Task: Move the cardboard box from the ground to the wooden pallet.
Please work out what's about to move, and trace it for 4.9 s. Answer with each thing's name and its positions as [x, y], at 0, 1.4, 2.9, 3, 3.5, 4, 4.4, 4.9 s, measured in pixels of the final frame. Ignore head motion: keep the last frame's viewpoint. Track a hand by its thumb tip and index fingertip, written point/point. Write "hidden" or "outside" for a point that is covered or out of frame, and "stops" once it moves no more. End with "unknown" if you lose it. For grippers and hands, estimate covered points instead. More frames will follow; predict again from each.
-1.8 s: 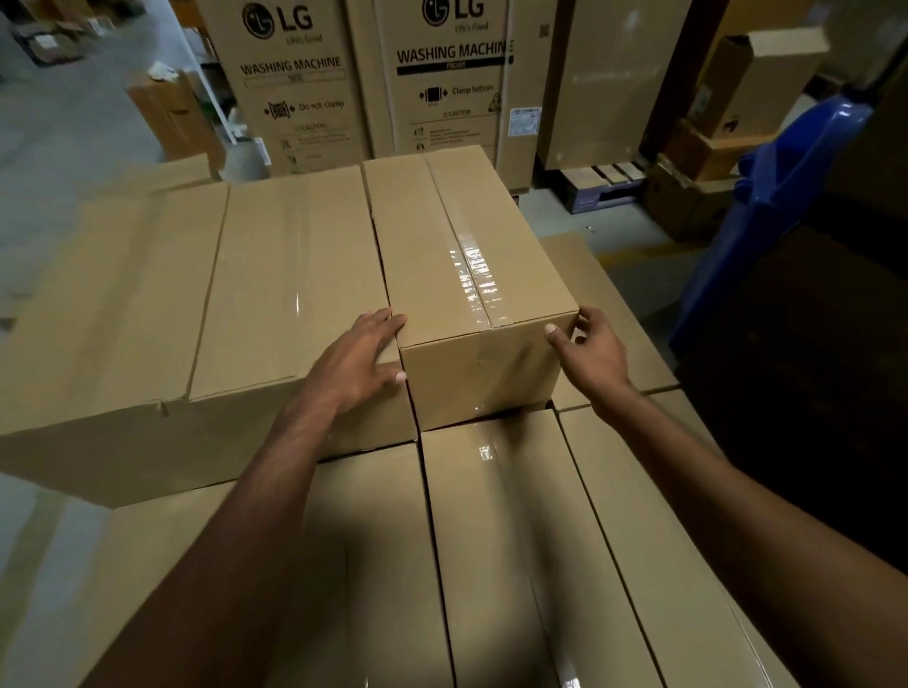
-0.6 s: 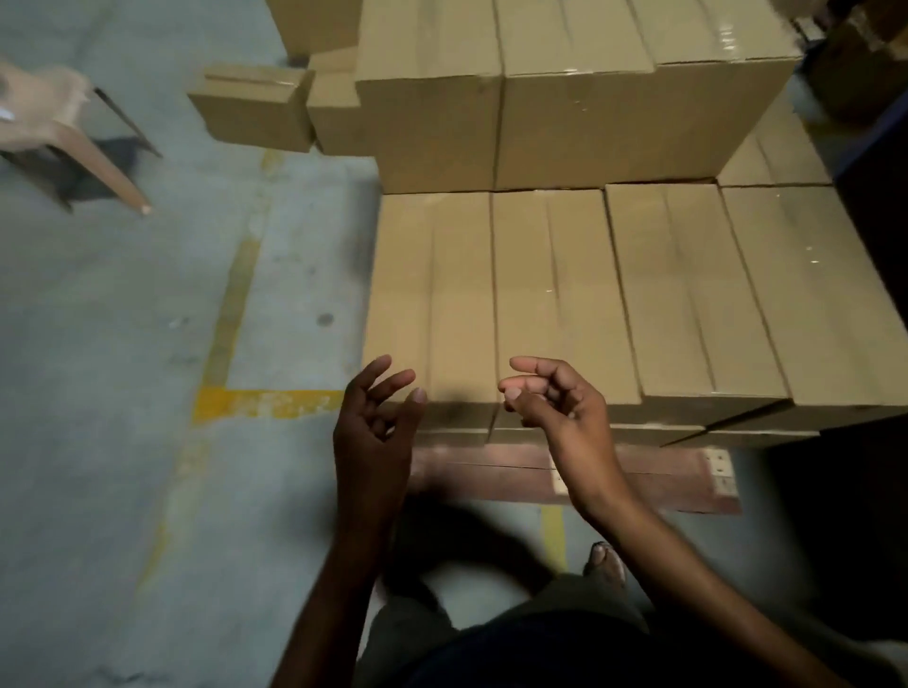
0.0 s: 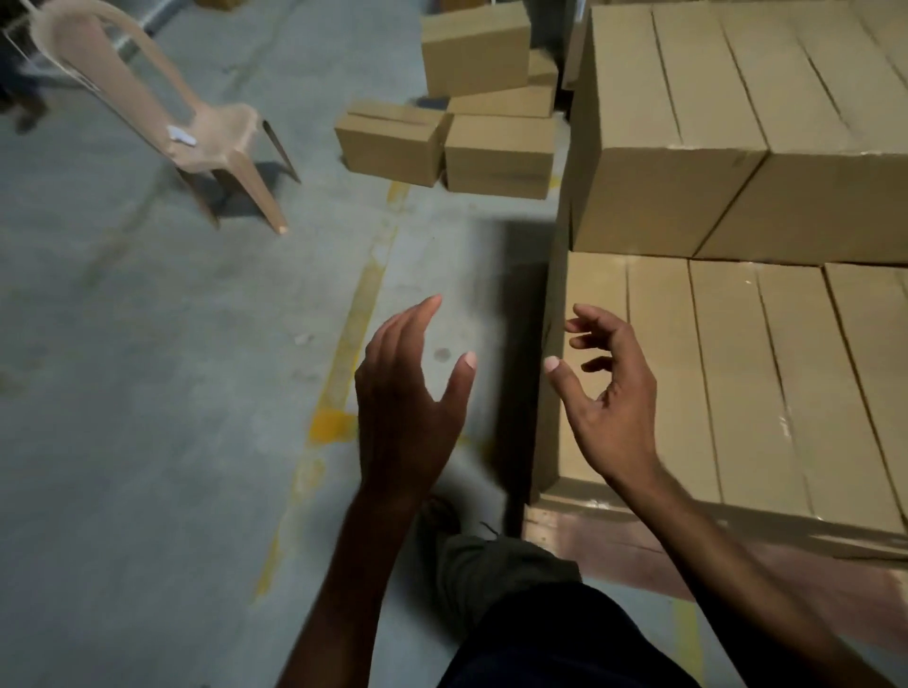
taped brown cardboard box: [393, 142] [393, 142] [391, 134] [388, 135] [378, 90] outside outside [358, 30]
left hand: [466, 356]/[432, 304] [315, 5]/outside [394, 120]/[390, 140] [392, 119]/[388, 140] [350, 51]/[345, 64] outside outside outside
right hand: [554, 362]/[581, 311] [352, 21]/outside [410, 107]/[423, 106] [408, 109]/[421, 108] [385, 42]/[392, 48] outside outside outside/[380, 3]

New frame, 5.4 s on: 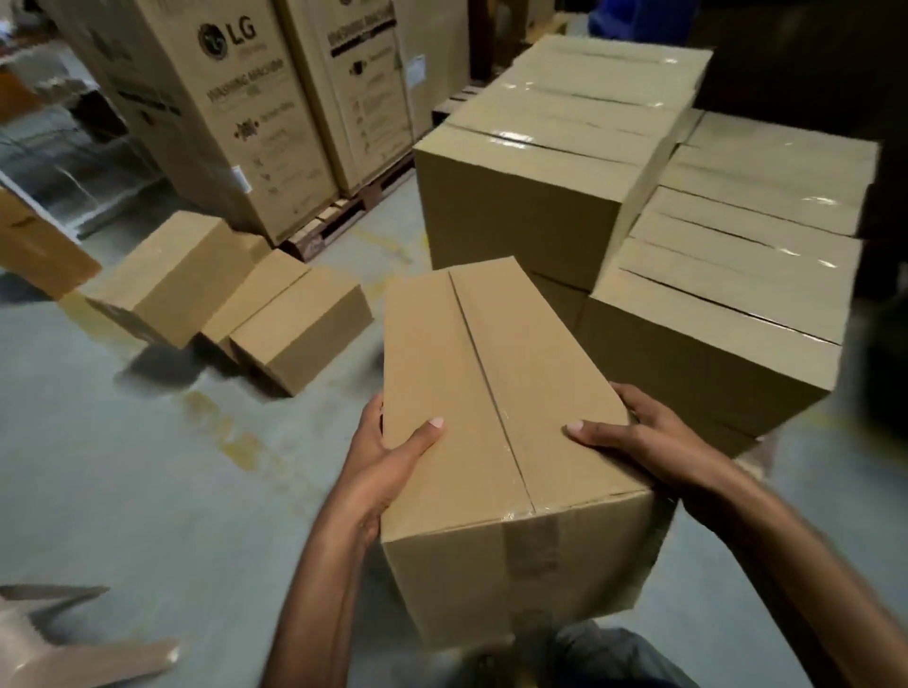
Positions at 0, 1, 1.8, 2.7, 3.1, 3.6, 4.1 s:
taped brown cardboard box: [508, 433] outside outside outside outside outside outside
left hand: [440, 415]/[409, 386] outside outside outside outside outside outside
right hand: [569, 423]/[586, 387] outside outside outside outside outside outside

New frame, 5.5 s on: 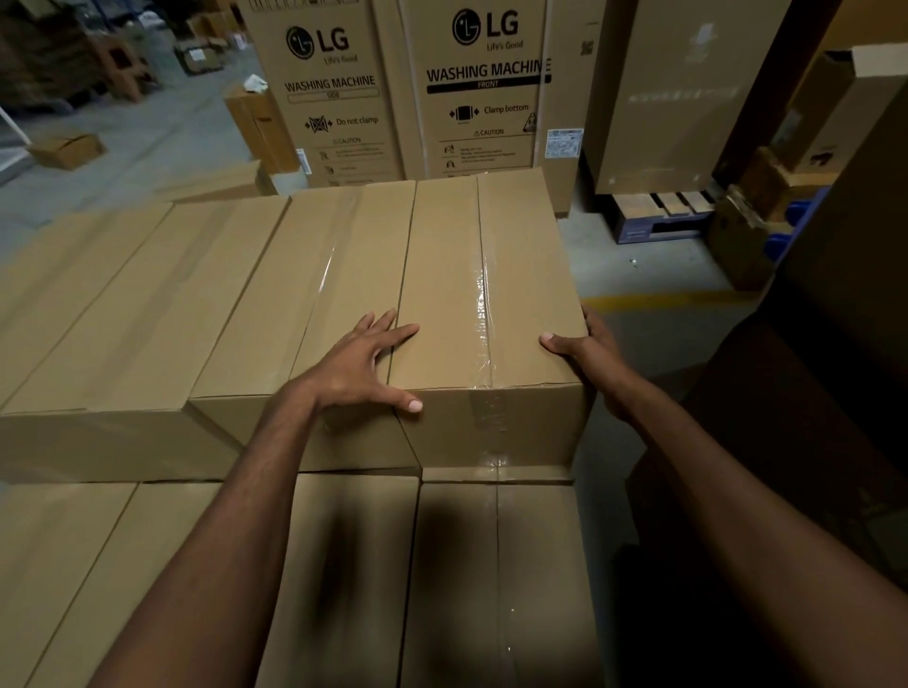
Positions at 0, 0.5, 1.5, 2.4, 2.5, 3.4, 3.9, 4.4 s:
taped brown cardboard box: [487, 312] [484, 317] [481, 321] outside outside hidden hidden hidden
left hand: [422, 407]/[417, 327] [407, 412]/[410, 337] [392, 411]/[405, 351] outside outside unknown
right hand: [544, 339]/[558, 308] [533, 357]/[574, 316] [556, 372]/[582, 337] outside outside unknown

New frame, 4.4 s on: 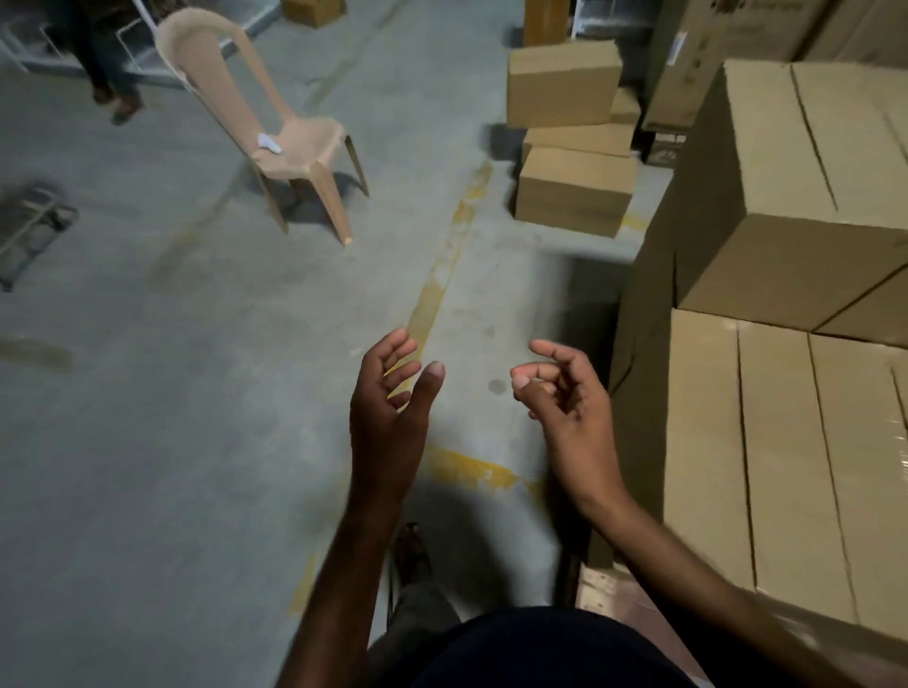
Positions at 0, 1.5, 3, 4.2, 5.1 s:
taped brown cardboard box: [575, 189] [575, 189] [581, 176] [576, 198] [613, 83]
left hand: [433, 354]/[405, 322] outside [541, 145]/[548, 141] [561, 158]/[552, 170] [575, 47]/[586, 43]
right hand: [519, 373]/[530, 344] [484, 13]/[497, 9] [538, 163]/[552, 167] [555, 166]/[565, 184] [569, 66]/[603, 71]

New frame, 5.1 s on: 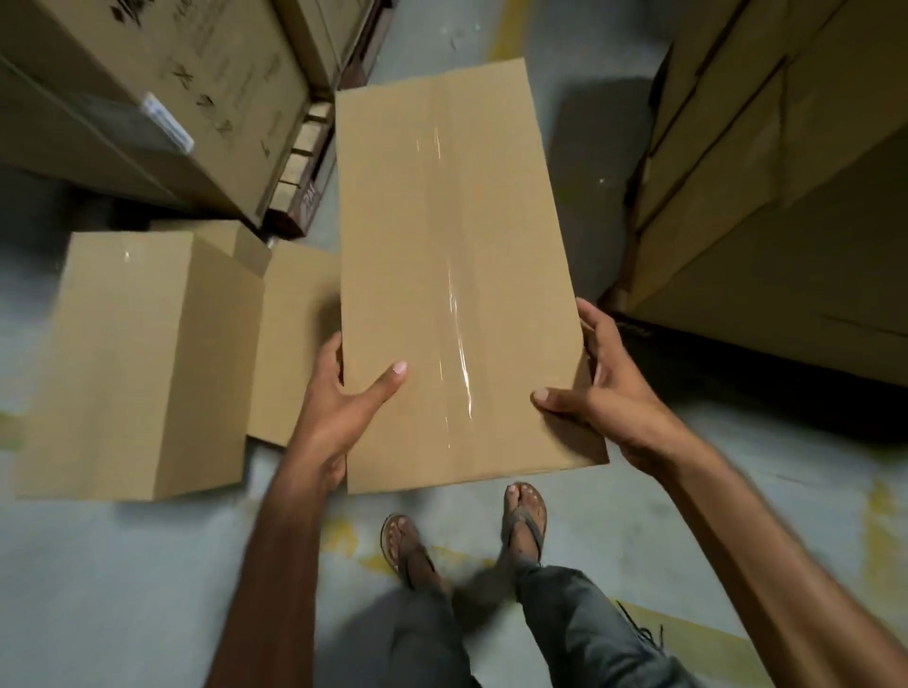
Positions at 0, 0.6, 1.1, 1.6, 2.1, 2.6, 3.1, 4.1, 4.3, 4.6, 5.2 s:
taped brown cardboard box: [457, 277] [736, 484] outside hidden hidden outside outside outside outside outside outside
left hand: [404, 366]/[362, 331] outside unknown

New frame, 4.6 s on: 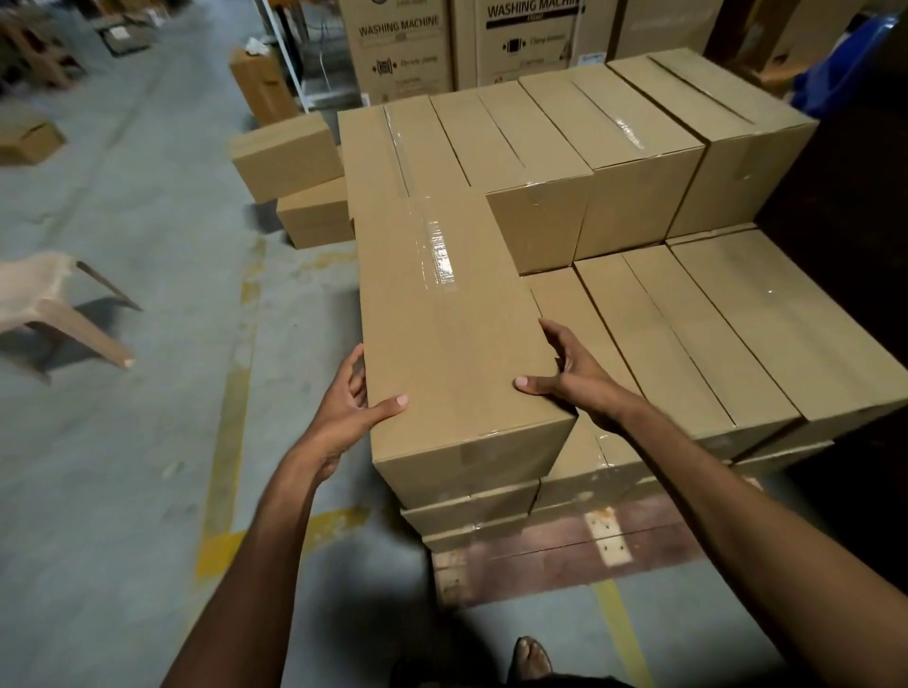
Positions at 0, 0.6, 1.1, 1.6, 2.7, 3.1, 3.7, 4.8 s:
taped brown cardboard box: [457, 333] [452, 357] [450, 350] [448, 339] [514, 334] [514, 334] [514, 334] hidden
left hand: [408, 408]/[369, 348] [403, 420]/[373, 360] [399, 418]/[374, 364] [394, 413]/[371, 372] [135, 510]/[130, 468] [101, 410]/[92, 382] [113, 272]/[84, 245] [146, 143]/[152, 145]
right hand: [513, 387]/[535, 325] [510, 400]/[528, 337] [508, 396]/[525, 336] [507, 393]/[534, 350] [234, 514]/[241, 482] [167, 414]/[176, 389] [171, 283]/[191, 256] [172, 148]/[172, 151]

